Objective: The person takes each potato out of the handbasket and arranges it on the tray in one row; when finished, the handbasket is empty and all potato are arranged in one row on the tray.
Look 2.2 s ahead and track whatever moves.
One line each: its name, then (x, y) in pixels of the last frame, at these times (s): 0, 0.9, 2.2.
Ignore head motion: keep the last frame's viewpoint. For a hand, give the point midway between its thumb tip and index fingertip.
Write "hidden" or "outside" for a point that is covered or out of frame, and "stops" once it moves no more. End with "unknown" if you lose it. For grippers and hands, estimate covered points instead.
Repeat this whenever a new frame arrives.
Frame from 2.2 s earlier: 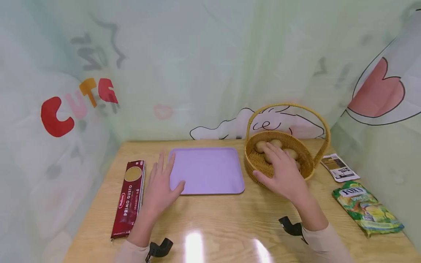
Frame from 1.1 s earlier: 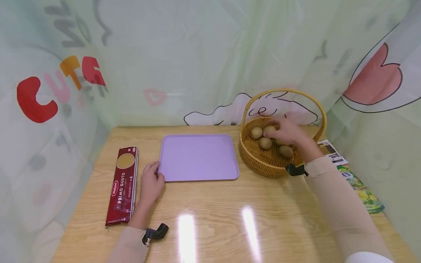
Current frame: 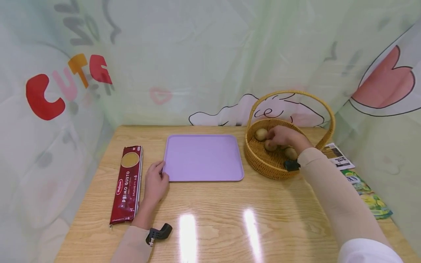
small round potato: (270, 145) (268, 147) (253, 137)
right hand: (276, 141) (275, 146) (261, 136)

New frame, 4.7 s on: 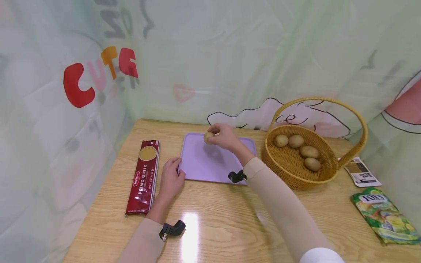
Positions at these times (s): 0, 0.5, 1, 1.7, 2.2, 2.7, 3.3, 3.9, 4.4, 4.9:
small round potato: (209, 137) (201, 139) (194, 140) stops
right hand: (218, 136) (209, 136) (203, 136) (202, 136) (211, 135) (224, 133) (250, 126) (274, 122) (283, 126) (292, 128)

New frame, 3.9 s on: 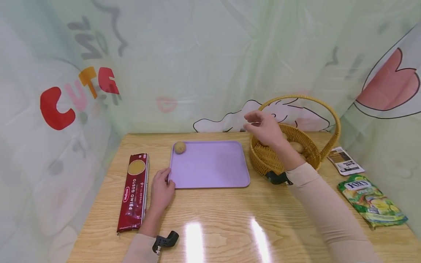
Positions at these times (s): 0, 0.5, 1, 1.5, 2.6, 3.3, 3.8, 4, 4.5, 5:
small yellowish potato: (266, 140) (266, 140) (266, 140) (265, 140) (263, 142) (262, 136) (253, 137) (250, 137) (237, 135) (223, 136)
right hand: (254, 122) (264, 125) (273, 126) (271, 136) (270, 140) (269, 135) (260, 137) (257, 137) (245, 135) (231, 136)

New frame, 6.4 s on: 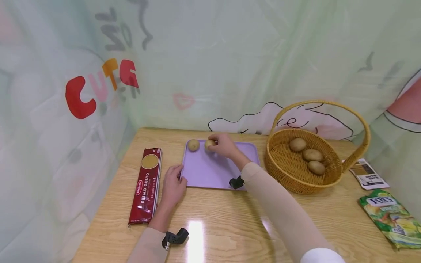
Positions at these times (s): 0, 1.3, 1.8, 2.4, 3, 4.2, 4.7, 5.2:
right hand: (218, 143) (227, 139) (243, 136) (264, 132) (291, 130) (299, 148) (297, 149) (299, 143)

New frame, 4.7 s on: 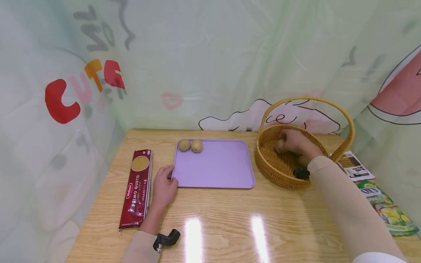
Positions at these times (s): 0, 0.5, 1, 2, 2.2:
plump brown potato: (281, 146) (280, 141) (281, 134) (257, 136) hidden
right hand: (287, 145) (288, 139) (290, 133) (265, 137) unknown

